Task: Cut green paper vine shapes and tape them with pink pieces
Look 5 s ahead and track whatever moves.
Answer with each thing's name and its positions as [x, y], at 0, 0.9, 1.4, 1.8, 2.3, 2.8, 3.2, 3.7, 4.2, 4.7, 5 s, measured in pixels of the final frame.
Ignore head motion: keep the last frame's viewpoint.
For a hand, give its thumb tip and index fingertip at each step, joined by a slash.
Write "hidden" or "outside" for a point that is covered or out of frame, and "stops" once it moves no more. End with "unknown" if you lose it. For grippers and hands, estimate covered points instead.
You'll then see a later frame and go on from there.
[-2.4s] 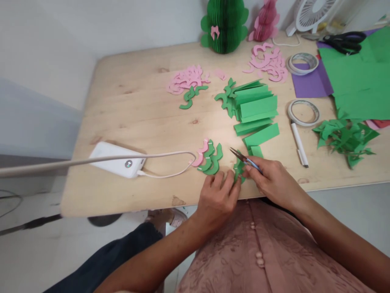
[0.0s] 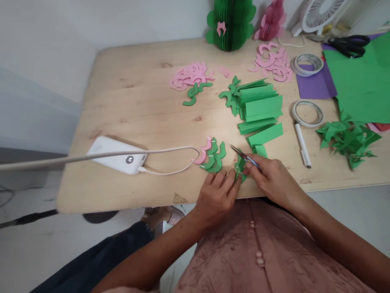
blue-handled thread snips: [247, 158] [244, 158] [245, 157] [245, 156] [247, 155] [250, 155] [250, 156] [251, 156] [253, 155] [255, 156] [259, 154]
left hand: [236, 188]/[240, 178] [236, 188]/[241, 176] [237, 188]/[241, 176] [235, 188]/[241, 176] [235, 188]/[241, 176] [235, 188]/[241, 176] [236, 186]/[242, 176] [233, 182]/[241, 174] [231, 178]/[235, 169] [232, 172]/[235, 173] [232, 172]/[232, 172]
right hand: [247, 163]/[242, 169] [245, 164]/[239, 164] [245, 162]/[240, 168] [245, 161]/[240, 166] [247, 161]/[243, 170] [249, 162]/[247, 173] [249, 163]/[247, 173] [249, 162]/[247, 171] [250, 162]/[246, 170] [251, 162]/[246, 170] [256, 160]/[248, 167]

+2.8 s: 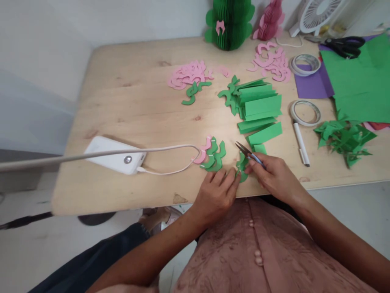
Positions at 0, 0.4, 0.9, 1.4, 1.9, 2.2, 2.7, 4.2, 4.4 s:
blue-handled thread snips: [250, 154] [250, 155] [251, 155] [252, 154] [255, 155] [259, 153] [263, 152] [259, 155] [258, 155]
left hand: [235, 187]/[240, 175] [236, 185]/[242, 175] [233, 181]/[241, 173] [232, 177]/[235, 168] [232, 171]/[235, 172] [232, 171]/[232, 171] [240, 170]/[228, 165] [243, 170]/[228, 159] [243, 171]/[228, 159]
right hand: [249, 161]/[246, 171] [249, 162]/[247, 171] [249, 161]/[247, 170] [250, 161]/[246, 169] [251, 161]/[246, 169] [256, 158]/[248, 165] [258, 158]/[248, 165] [256, 160]/[245, 166] [255, 161]/[246, 166]

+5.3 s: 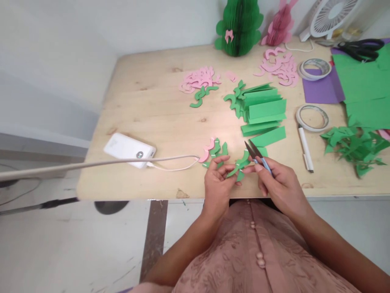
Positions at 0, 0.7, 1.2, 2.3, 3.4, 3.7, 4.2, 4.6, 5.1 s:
blue-handled thread snips: [258, 158] [258, 159] [257, 160] [261, 161] [260, 160] [262, 159] [258, 165] [253, 165] [251, 166]
left hand: [242, 170]/[228, 159] [242, 171]/[229, 160] [244, 173]/[229, 160] [243, 170]/[225, 157] [237, 181]/[235, 169] [234, 179]/[238, 170] [240, 182]/[240, 172] [215, 175]/[217, 165] [201, 161]/[201, 153]
right hand: [254, 164]/[246, 168] [254, 165]/[246, 169] [254, 166]/[245, 168] [252, 170]/[249, 163] [250, 169]/[252, 149] [256, 164]/[255, 152] [256, 170]/[252, 156] [253, 171]/[247, 156] [251, 173]/[245, 157]

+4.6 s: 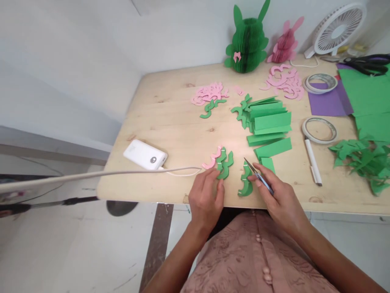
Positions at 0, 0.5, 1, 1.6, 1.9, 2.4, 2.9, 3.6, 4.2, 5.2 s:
blue-handled thread snips: [257, 174] [255, 175] [255, 174] [256, 173] [255, 172] [255, 173] [258, 173] [257, 173] [263, 175] [260, 187]
left hand: [220, 182]/[223, 173] [208, 169]/[208, 160] [207, 166]/[206, 159] [205, 167]/[204, 160] [206, 167]/[204, 161] [206, 168]/[205, 162] [245, 194]/[243, 186] [239, 188]/[242, 179] [242, 190]/[247, 185] [239, 179]/[243, 176]
right hand: [257, 181]/[252, 166] [255, 182]/[250, 166] [254, 181]/[249, 166] [256, 180]/[249, 164] [255, 181]/[248, 165] [255, 181]/[247, 165] [259, 181]/[251, 164] [257, 182]/[250, 165] [261, 181]/[253, 172] [261, 193]/[259, 177]

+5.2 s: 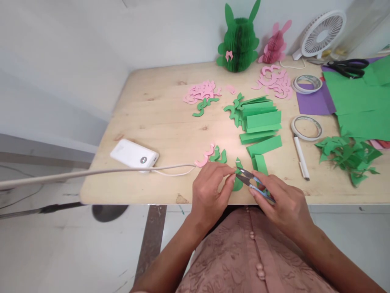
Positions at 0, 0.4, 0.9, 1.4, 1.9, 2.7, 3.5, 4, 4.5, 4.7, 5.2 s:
left hand: [232, 176]/[236, 174] [233, 173]/[234, 171] [242, 175]/[235, 176] [240, 174]/[235, 176] [240, 173]/[234, 177] [241, 175]/[236, 179] [240, 176]/[235, 179] [241, 177]/[235, 179] [239, 175]/[236, 176] [235, 173]/[230, 168] [237, 179]/[242, 178]

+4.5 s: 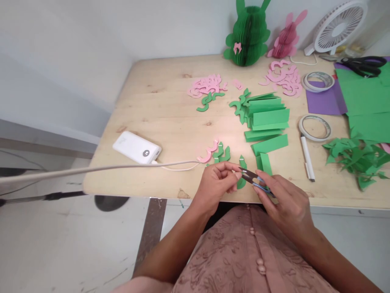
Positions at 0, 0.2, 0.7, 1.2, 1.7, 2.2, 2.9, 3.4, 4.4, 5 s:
left hand: [244, 174]/[240, 174] [240, 171]/[235, 165] [241, 177]/[246, 176] [241, 178]/[246, 180] [246, 175]/[246, 175] [243, 173]/[246, 174] [242, 171]/[246, 172] [239, 173]/[243, 179] [240, 170]/[245, 171] [240, 173]/[245, 177]

